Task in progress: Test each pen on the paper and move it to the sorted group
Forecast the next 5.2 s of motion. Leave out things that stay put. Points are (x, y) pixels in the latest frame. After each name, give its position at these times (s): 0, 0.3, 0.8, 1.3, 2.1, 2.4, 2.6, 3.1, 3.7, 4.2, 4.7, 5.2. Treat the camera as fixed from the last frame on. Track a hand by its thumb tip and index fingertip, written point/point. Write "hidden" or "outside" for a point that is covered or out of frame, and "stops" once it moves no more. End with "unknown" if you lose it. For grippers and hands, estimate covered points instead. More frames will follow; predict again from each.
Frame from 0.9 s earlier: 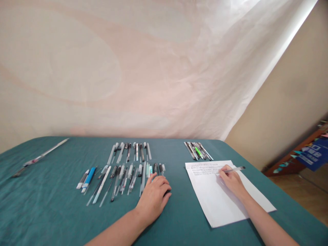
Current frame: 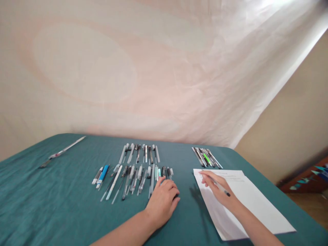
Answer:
clear gel pen: (215, 183) (179, 174) (186, 185) (188, 194) (186, 199) (186, 200) (185, 202) (185, 203) (175, 188) (187, 160) (216, 156) (214, 157)
frosted pen cap: (171, 172) (172, 174) (175, 177) (170, 175) (171, 178) (171, 178) (172, 179) (172, 180) (163, 171) (177, 152) (211, 150) (209, 151)
left hand: (180, 199)/(182, 198) (179, 197)/(181, 196) (173, 184)/(172, 178) (172, 178)/(171, 172) (169, 174)/(171, 175) (169, 175)/(172, 175) (169, 176)/(173, 176) (169, 177)/(174, 179) (167, 174)/(163, 169) (164, 173)/(158, 167) (161, 179)/(166, 176) (159, 178)/(164, 176)
right hand: (206, 178)/(201, 173) (174, 176)/(171, 166) (180, 183)/(176, 174) (182, 194)/(178, 177) (183, 196)/(180, 192) (183, 196)/(179, 191) (182, 197)/(178, 193) (182, 198)/(178, 197) (180, 195)/(175, 187) (196, 169)/(194, 169) (220, 161)/(222, 165) (218, 159)/(219, 159)

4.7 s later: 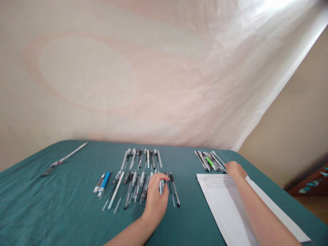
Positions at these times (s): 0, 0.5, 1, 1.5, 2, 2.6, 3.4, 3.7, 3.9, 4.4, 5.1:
clear pen with black grip: (175, 189) (175, 189) (174, 188) (177, 184) (180, 183) (173, 184) (169, 185) (170, 186) (171, 185) (173, 183) (180, 178)
thin black ink refill: (172, 191) (172, 191) (172, 191) (175, 182) (178, 182) (172, 187) (150, 166) (151, 167) (157, 169) hidden hidden
left hand: (164, 186)/(169, 182) (163, 185)/(168, 182) (161, 185)/(167, 181) (161, 186)/(167, 182) (170, 189)/(176, 188) (172, 180)/(171, 182) (146, 161)/(149, 163) (148, 162)/(151, 164) (158, 166)/(159, 168) (164, 180)/(166, 181) (171, 183)/(169, 183)
right hand: (224, 164)/(226, 169) (222, 162)/(223, 163) (173, 188)/(176, 183) (180, 187)/(179, 180) (186, 189)/(183, 188) (174, 189)/(174, 190) (174, 192)/(171, 193) (175, 192)/(171, 194) (174, 191)/(171, 192) (174, 187)/(171, 188) (178, 179)/(175, 180)

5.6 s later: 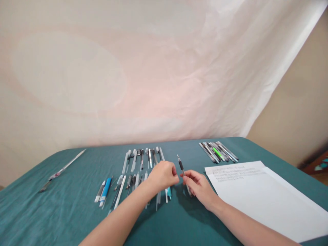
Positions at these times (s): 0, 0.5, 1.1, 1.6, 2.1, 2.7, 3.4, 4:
left hand: (175, 177)/(176, 177) (172, 157)/(172, 156) (172, 158)/(174, 158) (175, 160)/(177, 162) (173, 158)/(175, 160) (172, 158)/(175, 160) stops

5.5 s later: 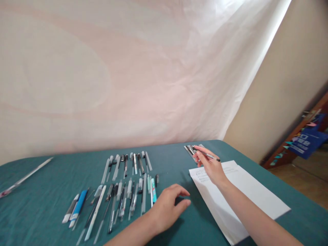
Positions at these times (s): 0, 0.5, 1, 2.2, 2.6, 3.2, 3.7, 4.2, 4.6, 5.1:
clear pen with black grip: (207, 154) (216, 165) (207, 167) (233, 175) (233, 174) (233, 175) (233, 175) (233, 174) (235, 174) (217, 176)
white paper with handwriting: (236, 197) (235, 197) (227, 203) stops
left hand: (191, 203)/(191, 198) (192, 220)/(194, 211) (198, 227)/(203, 208) (198, 223)/(200, 204) unknown
right hand: (200, 152)/(196, 148) (210, 167)/(206, 163) (202, 166)/(198, 161) (221, 175)/(223, 179) (222, 175)/(223, 179) (222, 175)/(224, 179) (222, 175)/(224, 179) (222, 176)/(223, 179) (223, 174)/(224, 179) (204, 176)/(203, 178)

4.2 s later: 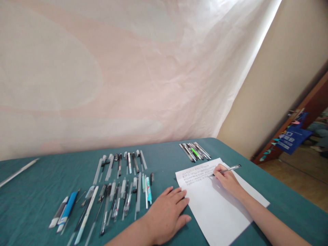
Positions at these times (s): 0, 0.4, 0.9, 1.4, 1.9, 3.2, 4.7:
clear pen with black grip: (226, 171) (228, 170) (197, 177) (161, 184) (159, 191) (162, 199) (157, 169)
dark translucent pen cap: (152, 178) (152, 178) (152, 174) (152, 171) (152, 167) (153, 172) (144, 162)
right hand: (216, 172)/(217, 176) (216, 171)/(218, 175) (198, 174)/(197, 175) (167, 178)/(164, 174) (170, 193)/(165, 180) (171, 195)/(161, 194) (174, 172)/(172, 173)

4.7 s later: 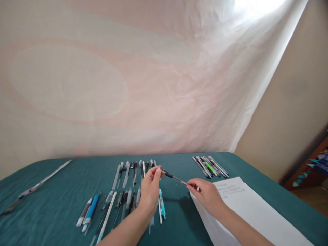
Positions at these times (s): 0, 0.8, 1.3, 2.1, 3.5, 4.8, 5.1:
clear pen with black grip: (179, 180) (221, 163) (219, 167) stops
dark translucent pen cap: (165, 172) (214, 157) (212, 161) stops
turquoise pen barrel: (162, 204) (162, 204) (162, 204) (153, 203) (165, 190) (163, 198) (164, 197)
white ink refill: (159, 208) (159, 208) (159, 208) (159, 208) (165, 189) (155, 173) (161, 177)
left hand: (160, 169)/(161, 167) (173, 195)/(180, 190) (170, 187)/(175, 183) (153, 189)/(153, 190) (169, 179)/(169, 184) (158, 163)/(158, 169) (165, 173)/(165, 179)
right hand: (190, 186)/(188, 186) (228, 169)/(230, 172) unknown

